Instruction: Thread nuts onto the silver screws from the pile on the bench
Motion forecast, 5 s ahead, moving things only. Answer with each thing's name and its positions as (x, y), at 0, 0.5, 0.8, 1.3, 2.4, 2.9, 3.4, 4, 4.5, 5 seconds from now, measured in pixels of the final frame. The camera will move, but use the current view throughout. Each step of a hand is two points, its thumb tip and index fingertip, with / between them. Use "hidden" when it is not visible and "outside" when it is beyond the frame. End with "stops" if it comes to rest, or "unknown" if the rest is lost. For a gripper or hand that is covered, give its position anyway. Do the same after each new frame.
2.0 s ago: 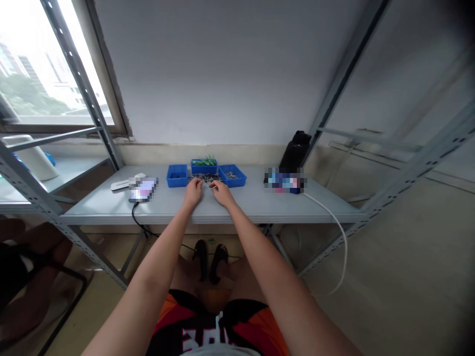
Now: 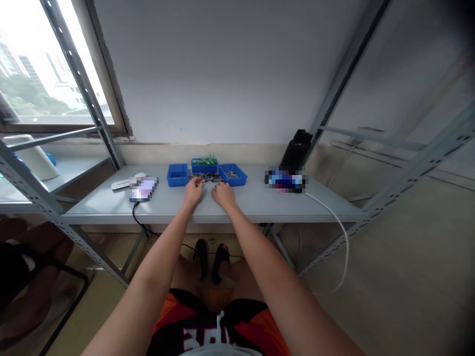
left hand: (201, 183)/(204, 180) (202, 184)/(205, 182) (202, 184)/(205, 182) (205, 183)/(207, 184) (204, 182)/(206, 184) (208, 186)/(210, 188) (204, 181)/(205, 183) stops

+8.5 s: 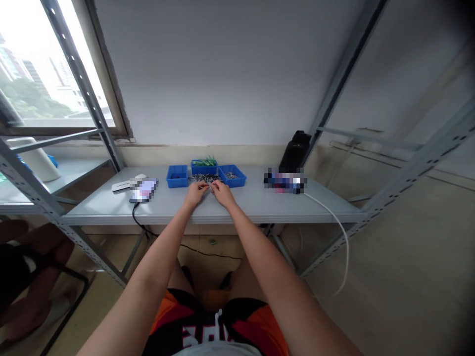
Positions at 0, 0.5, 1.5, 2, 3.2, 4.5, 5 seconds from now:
right hand: (211, 185)/(209, 187) (215, 182)/(212, 185) (209, 189)/(207, 192) (211, 184)/(209, 183) (214, 184)/(211, 188) (220, 181)/(223, 172) (217, 183)/(217, 176)

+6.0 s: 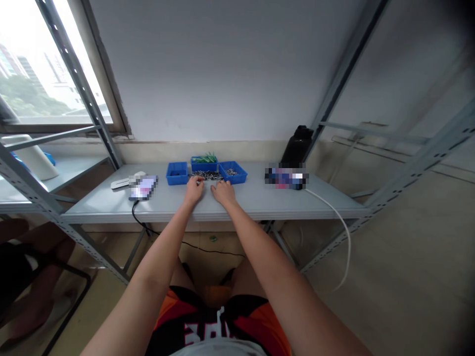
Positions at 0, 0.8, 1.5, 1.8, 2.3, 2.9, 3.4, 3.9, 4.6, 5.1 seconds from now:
right hand: (212, 185)/(216, 185) (213, 185)/(215, 186) (220, 186)/(216, 184) (215, 185)/(210, 183) (211, 184)/(206, 182) (211, 183)/(207, 181) (210, 184)/(209, 184) stops

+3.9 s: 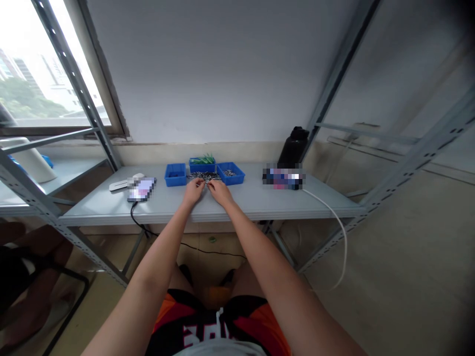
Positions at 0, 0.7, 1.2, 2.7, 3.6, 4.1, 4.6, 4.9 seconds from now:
left hand: (204, 183)/(206, 183) (205, 184)/(205, 184) (207, 188)/(207, 186) (207, 186)/(208, 187) (205, 184)/(207, 184) (205, 182)/(206, 183) (205, 184)/(205, 185) (183, 169)/(183, 170)

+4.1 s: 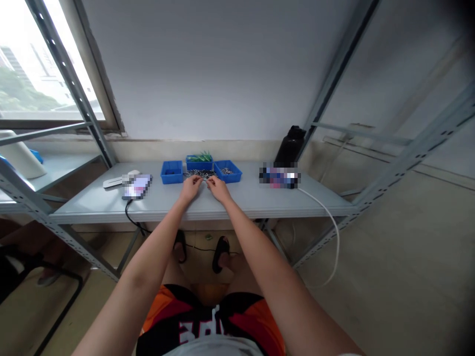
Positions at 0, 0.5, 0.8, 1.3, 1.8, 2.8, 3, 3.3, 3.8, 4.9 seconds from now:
left hand: (202, 180)/(204, 181) (202, 182)/(203, 183) (181, 166)/(181, 167) (178, 173)/(178, 181) (196, 179)/(197, 177) (198, 175)/(195, 173) unknown

